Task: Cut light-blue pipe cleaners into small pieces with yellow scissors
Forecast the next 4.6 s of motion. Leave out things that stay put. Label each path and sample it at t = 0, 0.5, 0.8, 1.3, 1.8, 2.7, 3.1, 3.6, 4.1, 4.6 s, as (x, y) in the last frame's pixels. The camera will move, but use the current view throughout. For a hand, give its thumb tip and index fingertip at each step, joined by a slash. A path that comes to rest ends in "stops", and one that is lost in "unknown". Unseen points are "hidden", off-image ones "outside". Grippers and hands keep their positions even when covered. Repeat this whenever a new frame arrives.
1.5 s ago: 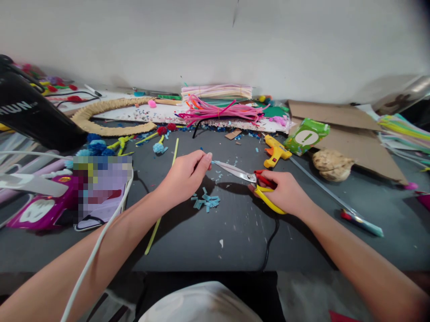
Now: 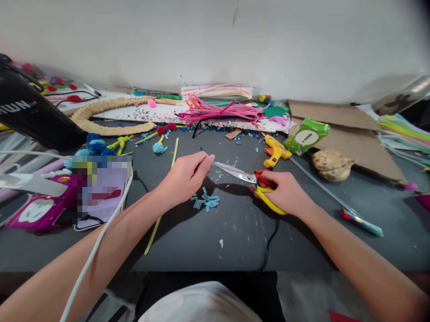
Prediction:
light-blue pipe cleaner piece: (216, 163) (215, 163) (215, 164) (215, 162) (215, 161) (206, 166) (203, 161) (203, 161) hidden hidden
light-blue pipe cleaner piece: (204, 191) (204, 191) (204, 191) (204, 191) (204, 191) (204, 191) (204, 191) (204, 191) (204, 163) (207, 160)
left hand: (214, 159)/(205, 174) (213, 159)/(206, 174) (214, 159)/(207, 174) (213, 159)/(206, 174) (213, 159)/(207, 173) (203, 163)/(204, 165) (197, 171)/(208, 171) (200, 189)/(204, 190) (204, 165)/(203, 165) (207, 160)/(205, 165)

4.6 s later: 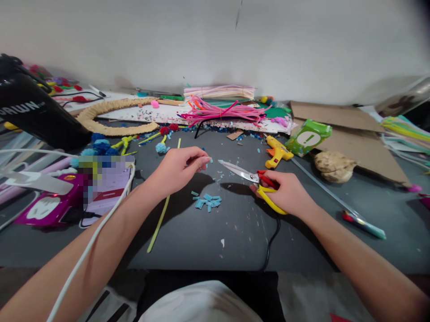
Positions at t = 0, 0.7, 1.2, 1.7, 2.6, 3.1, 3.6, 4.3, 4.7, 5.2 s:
light-blue pipe cleaner piece: (210, 160) (216, 162) stops

